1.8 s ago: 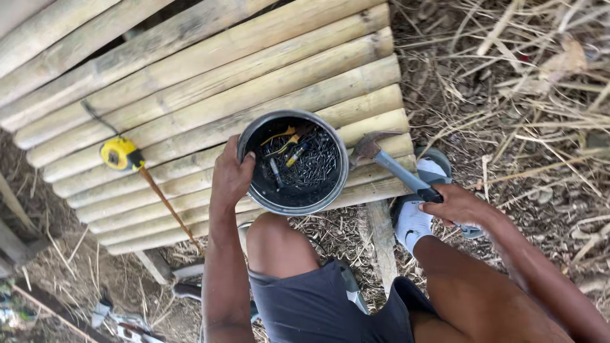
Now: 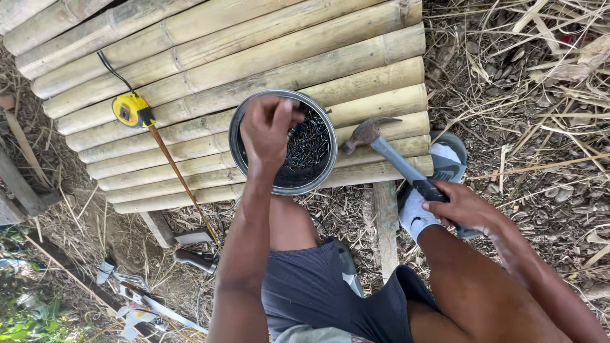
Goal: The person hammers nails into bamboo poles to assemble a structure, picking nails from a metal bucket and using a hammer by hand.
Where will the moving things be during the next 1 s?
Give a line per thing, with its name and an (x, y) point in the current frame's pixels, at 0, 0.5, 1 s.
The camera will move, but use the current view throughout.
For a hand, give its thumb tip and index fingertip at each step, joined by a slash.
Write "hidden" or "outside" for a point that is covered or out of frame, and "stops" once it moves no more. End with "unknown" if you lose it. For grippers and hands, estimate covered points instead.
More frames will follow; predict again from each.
claw hammer with blue-grey handle: (393, 157) (465, 47) (416, 31)
right hand: (423, 206)/(430, 202) (464, 130)/(482, 121) (433, 95)/(451, 77)

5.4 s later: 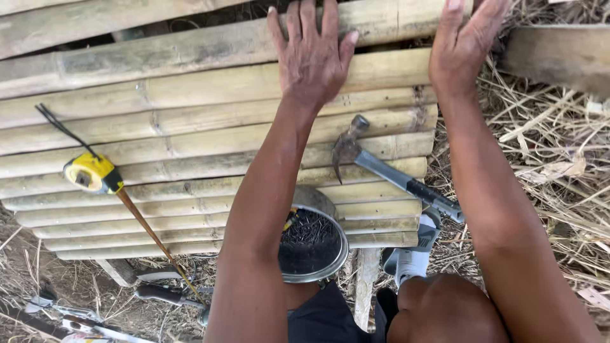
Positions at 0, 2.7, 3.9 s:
claw hammer with blue-grey handle: (386, 171) (445, 133) (427, 200)
left hand: (353, 31)/outside (268, 182)/(260, 170) (324, 218)/(319, 213)
right hand: (461, 9)/outside (445, 186)/(447, 183) (424, 233)/(431, 237)

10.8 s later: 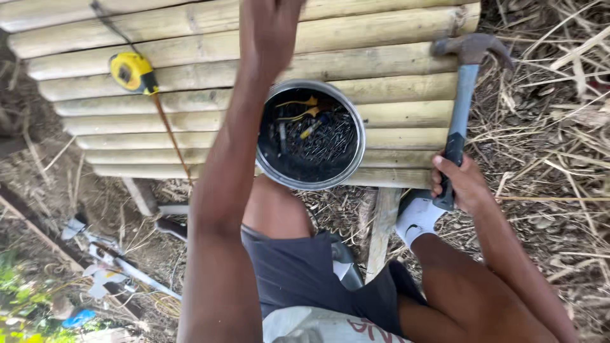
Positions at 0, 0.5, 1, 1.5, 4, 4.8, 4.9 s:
claw hammer with blue-grey handle: (462, 105) (464, 112) (470, 111) (460, 108) outside outside outside
small dark nail: hidden hidden (335, 138) (359, 115) hidden hidden hidden
right hand: (434, 161)/(439, 164) (437, 162)/(441, 165) (443, 162)/(446, 166) (435, 156)/(432, 155) outside outside outside

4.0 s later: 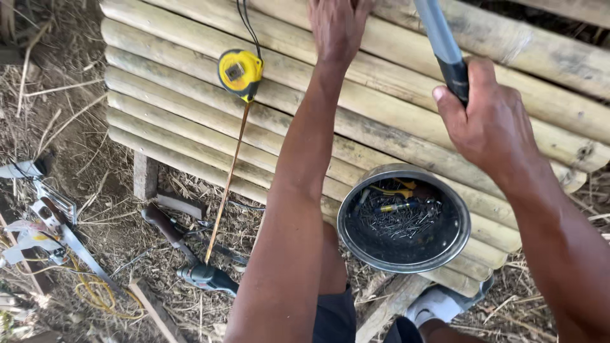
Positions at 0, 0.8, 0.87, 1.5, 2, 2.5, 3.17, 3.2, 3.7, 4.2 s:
claw hammer with blue-grey handle: (437, 29) (445, 34) (440, 24) (555, 69) (429, 25) (442, 21) (421, 41) (419, 40) (436, 39) (483, 278)
left hand: (367, 7)/(349, 7) (375, 31)/outside (377, 31)/outside (485, 30)/(459, 9) (475, 39)/(470, 1) (467, 46)/(458, 16) (474, 44)/(459, 21) (473, 42)/(460, 14) (458, 47)/(449, 33) (433, 130)/(432, 123)
right hand: (439, 89)/(467, 71) (447, 84)/(475, 64) (443, 83)/(466, 69) (520, 132)/(551, 123) (438, 86)/(464, 65) (446, 77)/(470, 62) (438, 73)/(462, 41) (434, 79)/(458, 43) (439, 87)/(472, 67) (467, 315)/(477, 310)

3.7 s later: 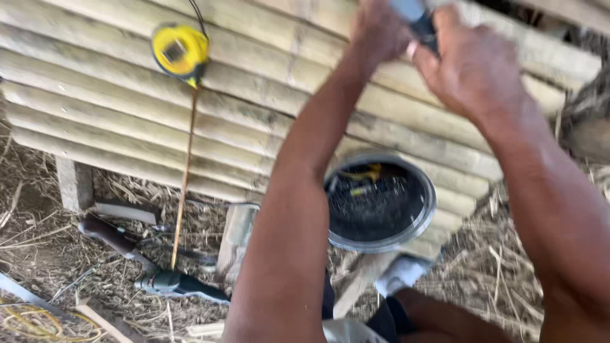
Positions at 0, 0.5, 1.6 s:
claw hammer with blue-grey handle: (410, 10) (460, 240) (450, 233)
left hand: (420, 23)/(411, 10) (416, 100)/(413, 95) (386, 202)/(381, 200)
right hand: (417, 58)/(446, 36) (451, 276)/(458, 270) (434, 267)/(437, 271)

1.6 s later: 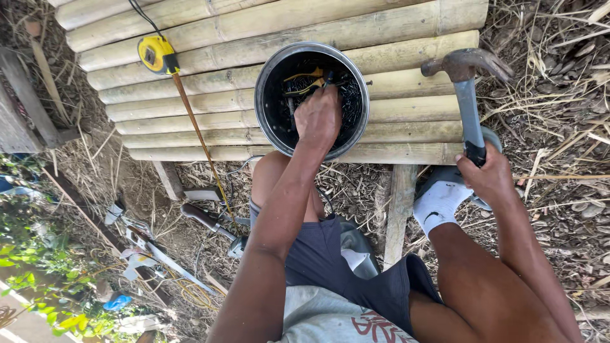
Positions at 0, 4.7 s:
claw hammer with blue-grey handle: (467, 107) (442, 27)

